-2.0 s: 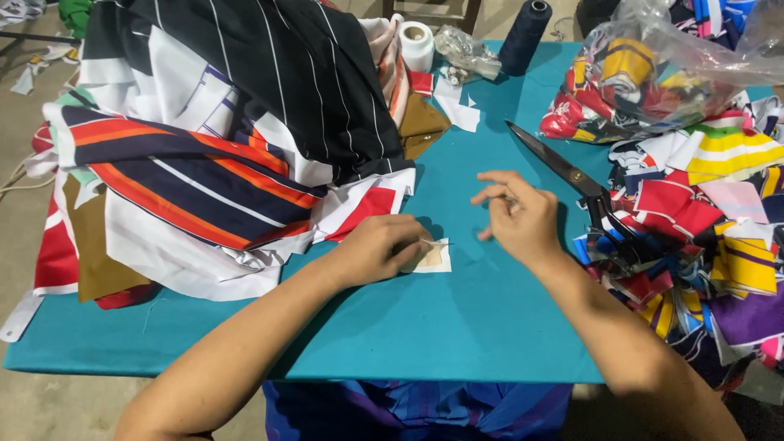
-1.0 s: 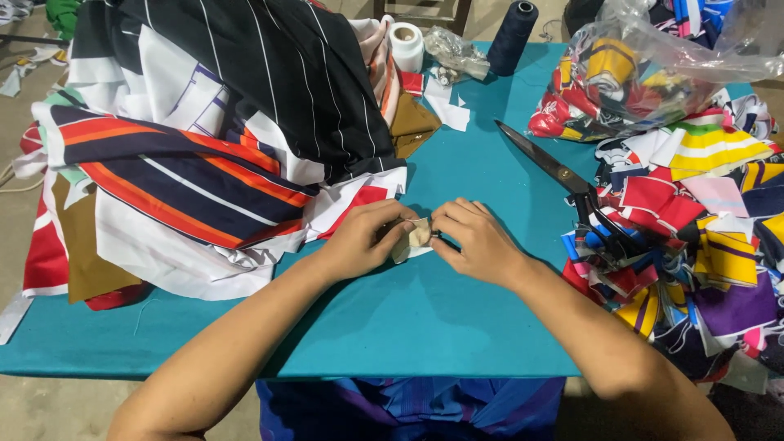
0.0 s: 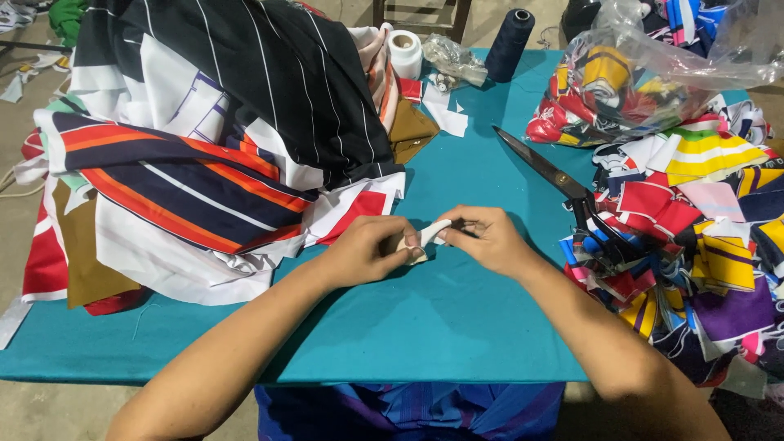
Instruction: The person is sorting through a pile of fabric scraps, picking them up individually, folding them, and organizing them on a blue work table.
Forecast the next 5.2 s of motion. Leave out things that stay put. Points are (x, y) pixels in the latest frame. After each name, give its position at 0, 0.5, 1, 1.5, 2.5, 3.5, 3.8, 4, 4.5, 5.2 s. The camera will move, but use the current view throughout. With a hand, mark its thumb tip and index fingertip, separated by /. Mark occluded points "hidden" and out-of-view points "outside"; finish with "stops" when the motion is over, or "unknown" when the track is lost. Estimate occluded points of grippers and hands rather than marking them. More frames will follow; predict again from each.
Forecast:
beige and white fabric strip: (419, 241) (421, 243) (425, 238) (414, 249) (415, 253) (421, 245) (436, 215) (451, 202) (452, 206) (439, 199)
left hand: (414, 252)/(416, 248) (420, 248)/(421, 246) (417, 240)/(425, 241) (421, 252)/(424, 230) (422, 255)/(422, 242) (420, 255)/(419, 227) (415, 241)/(414, 239) (408, 235)/(404, 239) (409, 227)/(396, 238) (376, 193)/(367, 199)
right hand: (442, 235)/(434, 227) (436, 233)/(432, 229) (455, 222)/(451, 215) (429, 230)/(420, 230) (429, 241)/(421, 239) (438, 229)/(427, 231) (479, 191)/(468, 193) (515, 170)/(507, 167) (519, 166)/(510, 165) (515, 180)/(497, 184)

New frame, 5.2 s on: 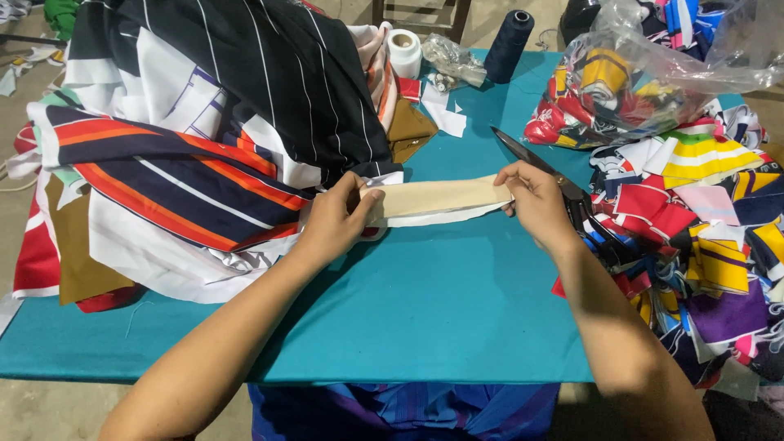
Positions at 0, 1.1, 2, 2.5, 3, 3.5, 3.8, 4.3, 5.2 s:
beige and white fabric strip: (437, 200) (433, 196) (441, 200) (448, 189) (452, 212) (458, 206) (459, 209) (460, 211) (433, 246)
left hand: (375, 192)/(365, 199) (370, 193)/(360, 177) (383, 212)/(378, 193) (385, 201)/(377, 195) (403, 242)/(407, 219) (400, 240)/(406, 221) (394, 254)/(402, 245) (390, 255)/(403, 252) (388, 236)/(399, 233)
right hand: (514, 181)/(496, 185) (502, 187)/(497, 174) (504, 182)/(508, 173) (509, 171)/(507, 169) (521, 168)/(519, 164) (520, 175)/(517, 171) (524, 178)/(516, 173) (532, 176)/(523, 170) (461, 219)/(447, 214)

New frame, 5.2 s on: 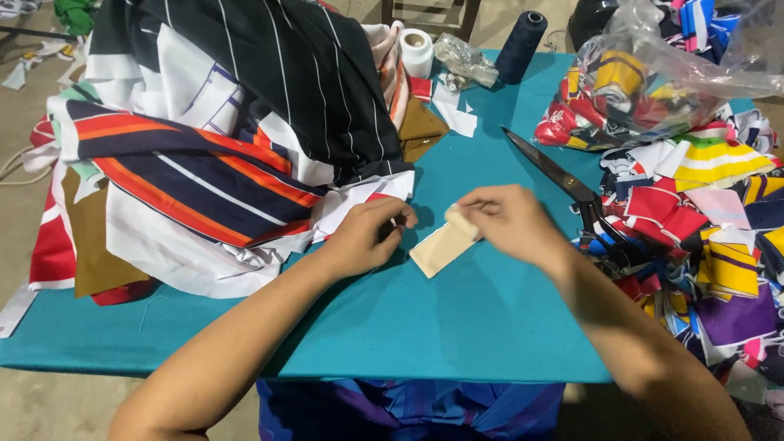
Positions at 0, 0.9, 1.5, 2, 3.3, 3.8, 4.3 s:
beige and white fabric strip: (445, 243) (445, 245) (434, 235) stops
left hand: (401, 231)/(412, 228) (426, 253)/(422, 239) (426, 241)/(428, 234) (408, 237)/(409, 227) (413, 236)/(415, 228) (420, 237)/(421, 238) (417, 238)/(422, 220)
right hand: (474, 215)/(460, 211) (473, 218)/(475, 199) (455, 218)/(454, 215) (461, 222)/(454, 214) (469, 219)/(453, 213) stops

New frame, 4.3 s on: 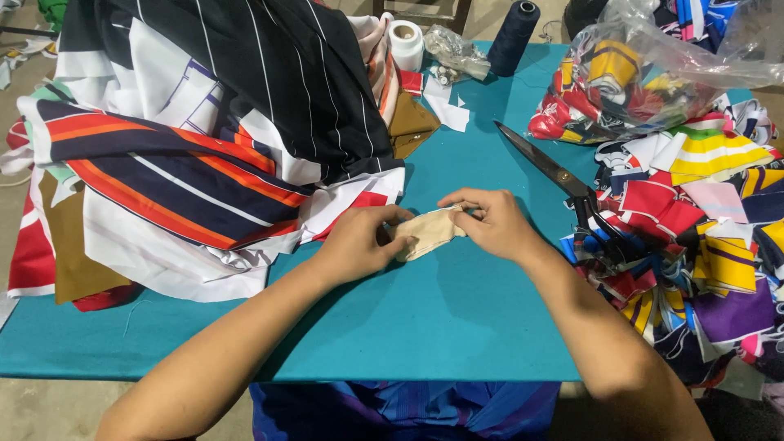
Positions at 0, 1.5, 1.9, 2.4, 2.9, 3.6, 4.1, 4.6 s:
beige and white fabric strip: (429, 232) (440, 229) (425, 235) (419, 243) (417, 235) (464, 200) (440, 203) (444, 206)
left hand: (407, 239)/(411, 220) (410, 258)/(416, 253) (408, 235)/(413, 223) (408, 237)/(410, 226) (407, 245)/(413, 239) (461, 203)/(470, 180) (436, 200)/(436, 194) (437, 208)/(442, 200)
right hand: (458, 215)/(442, 208) (467, 209)/(456, 184) (437, 226)/(434, 192) (428, 231)/(435, 220) (430, 225)/(424, 224) (469, 186)/(464, 189) (448, 203)/(446, 195) (449, 208)/(444, 198)

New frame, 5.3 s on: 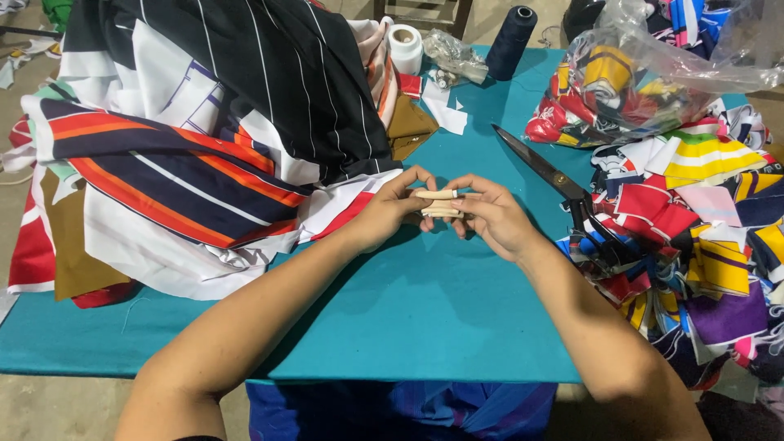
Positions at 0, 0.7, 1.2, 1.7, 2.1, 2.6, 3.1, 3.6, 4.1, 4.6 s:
beige and white fabric strip: (440, 203) (442, 202) (442, 206) (446, 207) (444, 201) (451, 205) (440, 209) (437, 200) (462, 190) (527, 152)
left hand: (431, 199)/(439, 190) (438, 211)/(439, 190) (432, 211)/(434, 205) (433, 213)/(438, 205) (432, 206)/(436, 193) (452, 215)/(450, 197) (449, 221)/(452, 202) (431, 190)/(443, 184) (452, 194)/(464, 182) (494, 173)/(503, 158)
right hand: (454, 203)/(447, 193) (446, 208)/(441, 196) (441, 213)/(441, 205) (441, 214)/(443, 203) (443, 212)/(442, 203) (459, 201)/(459, 202) (447, 206)/(454, 198) (447, 201)/(447, 193) (475, 185)/(474, 184) (540, 157)/(550, 152)

